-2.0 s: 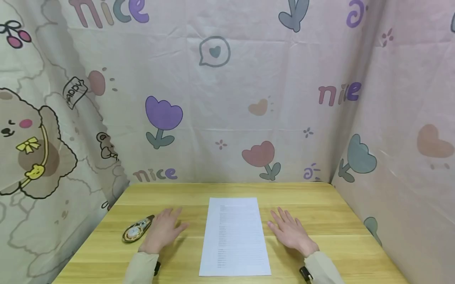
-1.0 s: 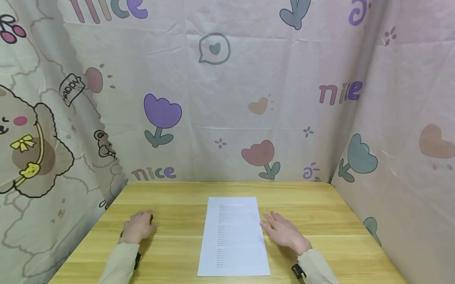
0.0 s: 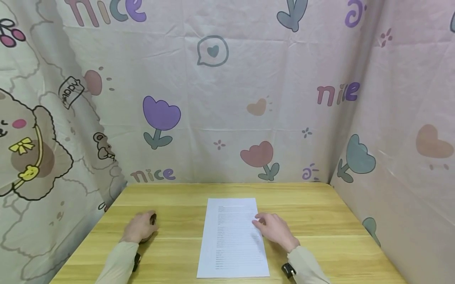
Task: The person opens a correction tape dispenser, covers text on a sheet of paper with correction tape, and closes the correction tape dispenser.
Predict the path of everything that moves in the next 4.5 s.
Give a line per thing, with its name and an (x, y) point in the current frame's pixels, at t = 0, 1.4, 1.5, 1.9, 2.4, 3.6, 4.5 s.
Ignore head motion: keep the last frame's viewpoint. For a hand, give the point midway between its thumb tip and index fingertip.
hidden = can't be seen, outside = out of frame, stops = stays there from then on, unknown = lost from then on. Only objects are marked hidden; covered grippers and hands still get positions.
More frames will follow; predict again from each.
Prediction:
correction tape dispenser: (144, 224) (233, 217) (235, 216) (241, 215) (242, 218) (249, 210) (250, 207)
small dark dispenser cap: (154, 218) (215, 207) (218, 210) (223, 212) (225, 217) (188, 216) hidden
left hand: (149, 220) (222, 208) (223, 209) (227, 214) (226, 220) (186, 222) (172, 227)
right hand: (250, 222) (226, 217) (229, 215) (230, 214) (229, 220) (242, 208) (239, 211)

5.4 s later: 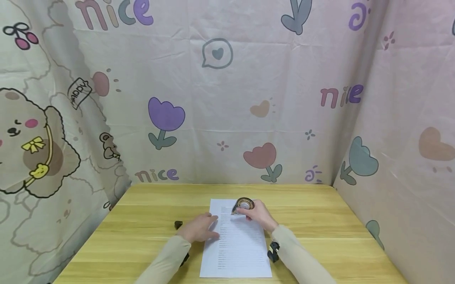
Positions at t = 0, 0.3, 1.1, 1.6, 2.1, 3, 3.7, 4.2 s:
left hand: (213, 230) (216, 231) (219, 237) stops

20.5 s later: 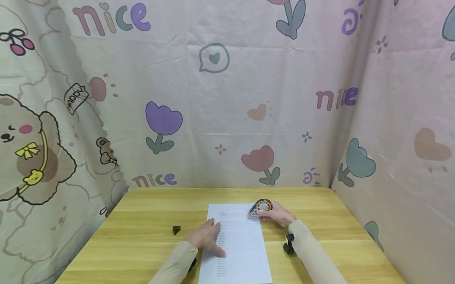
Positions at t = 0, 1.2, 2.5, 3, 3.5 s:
correction tape dispenser: (261, 207) (253, 207) (245, 212) stops
small dark dispenser cap: (176, 230) hidden (178, 226) (184, 225) (202, 217)
left hand: (217, 242) (190, 225) (177, 232) (188, 230) (203, 223)
right hand: (254, 214) (245, 214) (236, 219) (236, 216) (234, 215)

